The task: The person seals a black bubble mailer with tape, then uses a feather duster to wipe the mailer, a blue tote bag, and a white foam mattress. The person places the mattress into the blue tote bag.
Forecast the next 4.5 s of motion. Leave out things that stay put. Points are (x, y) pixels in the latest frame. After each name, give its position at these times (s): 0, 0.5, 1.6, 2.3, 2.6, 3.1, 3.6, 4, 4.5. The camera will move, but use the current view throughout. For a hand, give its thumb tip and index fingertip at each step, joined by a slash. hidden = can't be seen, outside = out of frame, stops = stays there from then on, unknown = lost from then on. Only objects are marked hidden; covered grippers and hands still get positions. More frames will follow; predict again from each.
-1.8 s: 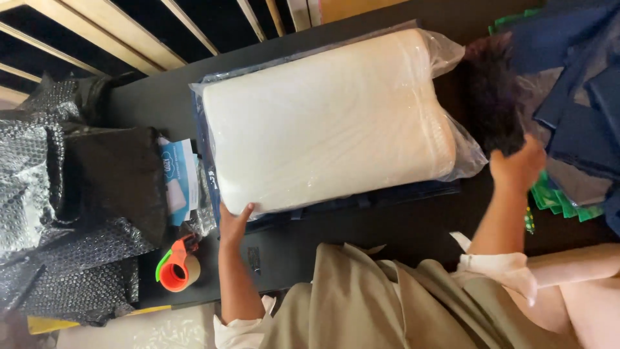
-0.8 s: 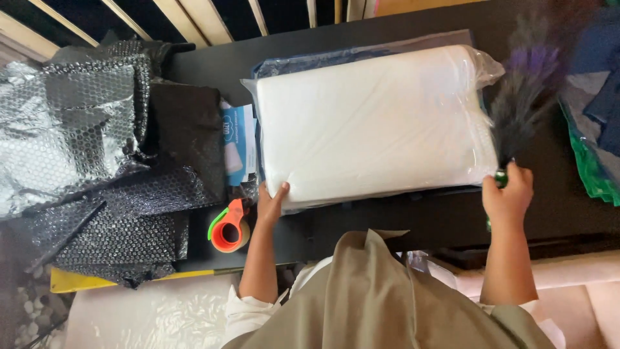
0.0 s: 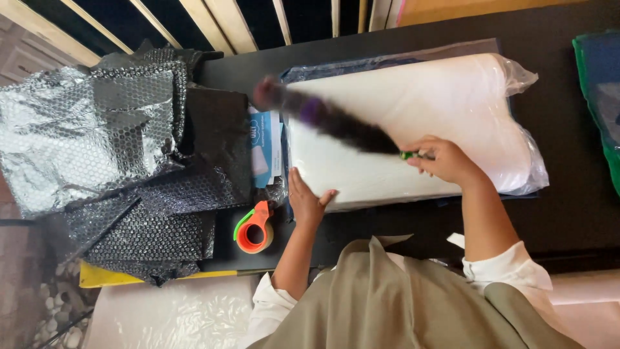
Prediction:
dark feather duster with green handle: (339, 124) (358, 94) (451, 77) (392, 139) (467, 88) (479, 124) (443, 157) (436, 133) (557, 110)
left hand: (337, 191)/(294, 171) (337, 191)/(292, 167) (346, 170)/(325, 153) (344, 172)/(325, 156) (345, 171)/(326, 154) (345, 170)/(326, 153) (346, 170)/(326, 153) (346, 171)/(326, 153) (337, 171)/(315, 155)
right hand: (409, 160)/(405, 148) (415, 148)/(411, 136) (495, 143)/(493, 133) (485, 173)/(479, 162) (502, 147)/(503, 137) (547, 185)/(544, 176) (535, 194)/(529, 185) (525, 193)/(519, 180) (569, 173)/(575, 168)

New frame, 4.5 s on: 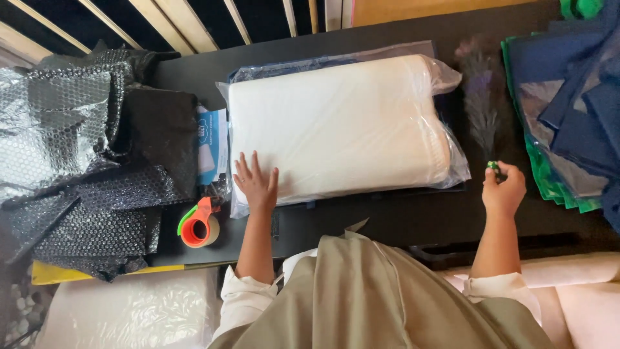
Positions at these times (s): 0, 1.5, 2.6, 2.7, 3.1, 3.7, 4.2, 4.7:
dark feather duster with green handle: (481, 109) (479, 116) (291, 121) (301, 175) (314, 87) (298, 92) (362, 73) (441, 90)
white foam mattress in plastic wrap: (335, 129) (342, 103) (339, 121) stops
left hand: (273, 169)/(253, 153) (267, 155)/(242, 150) (277, 171)/(238, 158) (275, 175)/(245, 168) (279, 172)/(236, 158) stops
right hand: (491, 169)/(496, 163) (424, 134)/(449, 124) (394, 171)/(392, 155) (381, 174)/(376, 165) (373, 144)/(372, 133) (370, 148)/(366, 141) (410, 147)/(409, 136) (469, 153)/(470, 144)

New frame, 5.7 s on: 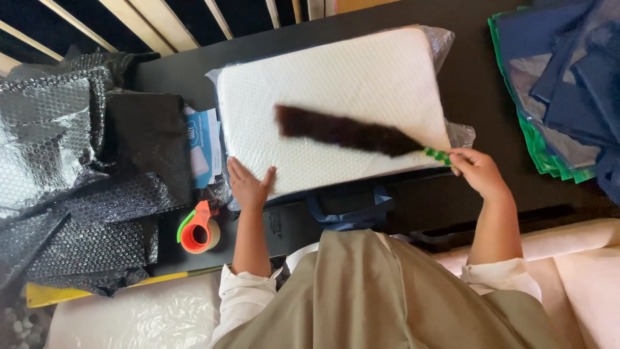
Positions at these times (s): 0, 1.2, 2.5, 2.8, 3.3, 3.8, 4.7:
dark feather duster with green handle: (356, 134) (429, 105) (524, 175) stops
white foam mattress in plastic wrap: (331, 111) (331, 111) (337, 112) (340, 120) (363, 136) (345, 99) (431, 146)
blue tote bag with clear panel: (346, 191) (346, 191) (346, 191) (346, 191) (346, 191) (346, 191) (298, 126)
left hand: (275, 170)/(231, 159) (274, 171)/(232, 164) (246, 180)/(229, 185) (240, 194)/(230, 192) (210, 184)/(199, 160) (268, 164)/(250, 167) (291, 216)/(290, 199)
right hand: (453, 155)/(449, 150) (506, 156)/(500, 155) (467, 151)/(478, 141) (458, 151)/(461, 149) (503, 137)/(554, 94) (400, 172)/(416, 159) (479, 179)/(489, 170)

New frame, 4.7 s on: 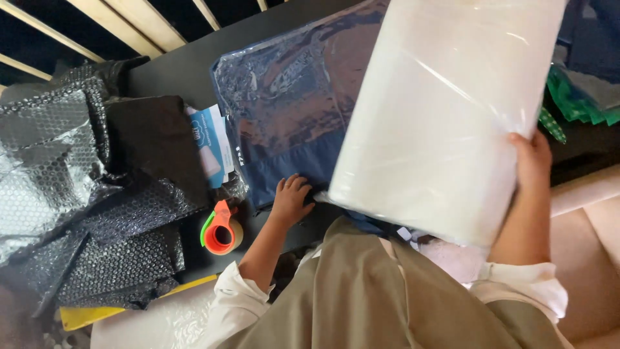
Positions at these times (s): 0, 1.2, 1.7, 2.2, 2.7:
white foam mattress in plastic wrap: (448, 111) (488, 111) (477, 117) (475, 125) (475, 132)
blue tote bag with clear panel: (305, 111) (323, 83) (292, 52) (295, 64) (298, 68)
left hand: (312, 205)/(308, 188) (327, 148)/(335, 124) (343, 106)/(343, 97) (333, 112)/(327, 105) (276, 87)/(305, 88)
right hand: (506, 138)/(515, 127) (469, 129)/(464, 132) (426, 136)/(425, 138) (417, 140)/(416, 142) (426, 150)/(422, 152)

